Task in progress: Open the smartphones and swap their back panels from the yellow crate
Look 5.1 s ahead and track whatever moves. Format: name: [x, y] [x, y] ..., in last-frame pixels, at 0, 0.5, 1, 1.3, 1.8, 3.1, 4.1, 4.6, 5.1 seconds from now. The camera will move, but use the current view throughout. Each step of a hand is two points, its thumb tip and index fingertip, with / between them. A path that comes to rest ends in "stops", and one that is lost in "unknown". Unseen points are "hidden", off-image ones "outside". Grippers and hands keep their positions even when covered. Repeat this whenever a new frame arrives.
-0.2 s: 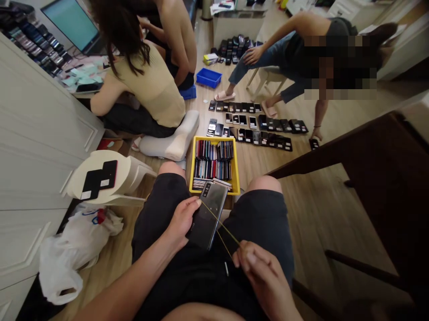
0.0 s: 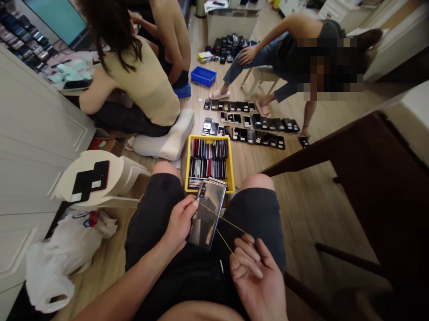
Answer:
dark gray smartphone: [206, 214] [224, 239] [216, 241] [219, 244] [201, 210] [220, 216] [210, 208] [206, 184] [214, 147]
yellow rubber band: [225, 228] [221, 238] [216, 248] [211, 230] [204, 205] [214, 205] [208, 202] [205, 178] hidden
left hand: [200, 202]/[202, 208] [208, 234]/[213, 232] [195, 237]/[198, 234] [199, 243]/[204, 240] [194, 202]/[190, 214] [210, 192]/[210, 184] [208, 190]/[204, 183] [203, 163]/[201, 161] unknown
right hand: [256, 236]/[259, 241] [238, 218]/[215, 217] [217, 227]/[214, 228] [225, 233]/[218, 234] [226, 225]/[222, 214] [214, 212]/[210, 212] [215, 198]/[220, 215] [212, 180]/[209, 190] [209, 153]/[212, 153]

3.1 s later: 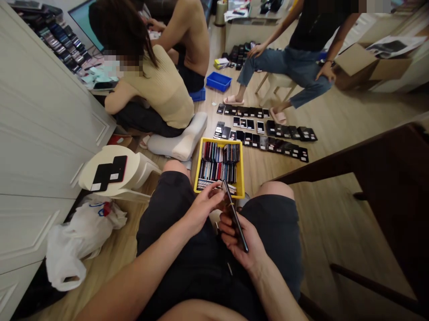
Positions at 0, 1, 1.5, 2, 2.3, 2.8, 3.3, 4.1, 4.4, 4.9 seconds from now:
dark gray smartphone: [234, 217] [223, 208] [220, 185] [226, 151] hidden hidden hidden hidden hidden hidden
yellow rubber band: [229, 205] [222, 202] [219, 179] hidden hidden hidden hidden hidden hidden hidden
white smartphone with red rubber band: hidden hidden hidden hidden hidden hidden [225, 137] [207, 182] [211, 190] [211, 198]
left hand: [226, 192]/[225, 185] [223, 190]/[218, 183] [218, 164]/[215, 162] unknown
right hand: [228, 212]/[224, 212] [229, 199]/[232, 217] [226, 182]/[221, 191] [220, 156]/[223, 156] [216, 155]/[218, 156] [225, 154]/[227, 154] [227, 142]/[226, 148] [211, 197]/[209, 186] [215, 206]/[211, 190] [217, 206]/[214, 192]

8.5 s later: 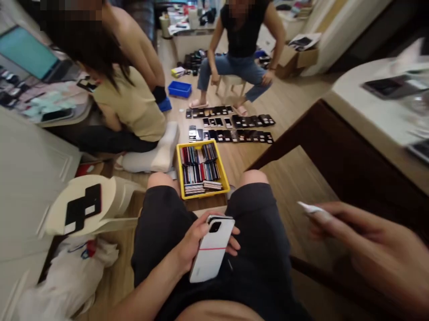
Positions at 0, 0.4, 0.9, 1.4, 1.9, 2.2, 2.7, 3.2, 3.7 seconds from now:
white smartphone with red rubber band: [212, 249] [205, 254] [206, 252] [206, 252] [205, 250] [205, 250] [205, 249] [204, 249] [203, 245]
small white glue tube: [316, 212] [230, 206] [224, 207] [221, 209] [220, 210] [221, 211] [222, 213] [224, 215] [229, 202]
left hand: [211, 222]/[225, 217] [203, 232]/[216, 223] [206, 233]/[220, 220] [205, 232]/[217, 218] [205, 229]/[217, 216] [205, 229]/[217, 216] [205, 228]/[216, 215] [205, 227]/[217, 217] [199, 216]/[213, 215]
right hand: [291, 210]/[288, 217] [221, 206]/[227, 206] [217, 206]/[221, 208] [212, 214]/[213, 212] [212, 213]/[211, 212] [214, 212]/[212, 211] [215, 213]/[213, 211] [216, 213]/[215, 213] [223, 201]/[224, 202]

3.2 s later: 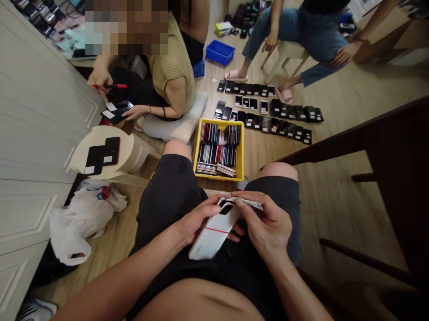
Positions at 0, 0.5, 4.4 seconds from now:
white smartphone with red rubber band: [214, 230] [212, 225] [217, 204]
small white glue tube: [248, 203] [254, 191] hidden
left hand: [221, 209]/[234, 202] [215, 195]/[229, 199] [219, 176]/[215, 188]
right hand: [238, 199]/[236, 198] [249, 188]/[248, 189] [263, 193]/[259, 182]

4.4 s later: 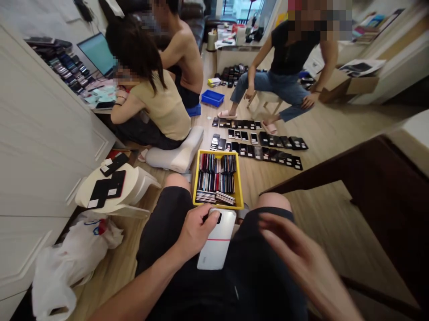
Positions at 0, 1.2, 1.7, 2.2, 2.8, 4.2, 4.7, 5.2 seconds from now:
white smartphone with red rubber band: [217, 239] [218, 258] [220, 250] [223, 255] [222, 197] [216, 162] hidden hidden
left hand: [217, 211]/[214, 222] [213, 218]/[213, 234] [214, 219]/[216, 222] [217, 217]/[214, 227] [213, 179]/[211, 187] unknown
right hand: [256, 228]/[252, 216] [226, 223]/[227, 229] [223, 225]/[222, 219] [229, 218]/[228, 224] [217, 212]/[227, 193] [214, 164]/[216, 165] unknown

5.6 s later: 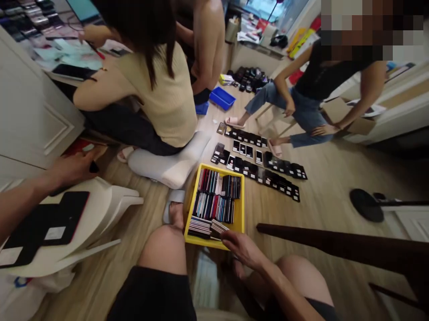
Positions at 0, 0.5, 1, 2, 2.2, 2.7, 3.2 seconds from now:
black smartphone with white label: [90, 165] [171, 209] [221, 307] outside outside outside outside
black smartphone with white label: hidden hidden [240, 313] outside outside outside outside
left hand: [103, 169]/[97, 150] [210, 256]/[240, 245] outside outside outside outside outside
right hand: [222, 240]/[218, 240] [238, 295]/[216, 266] unknown

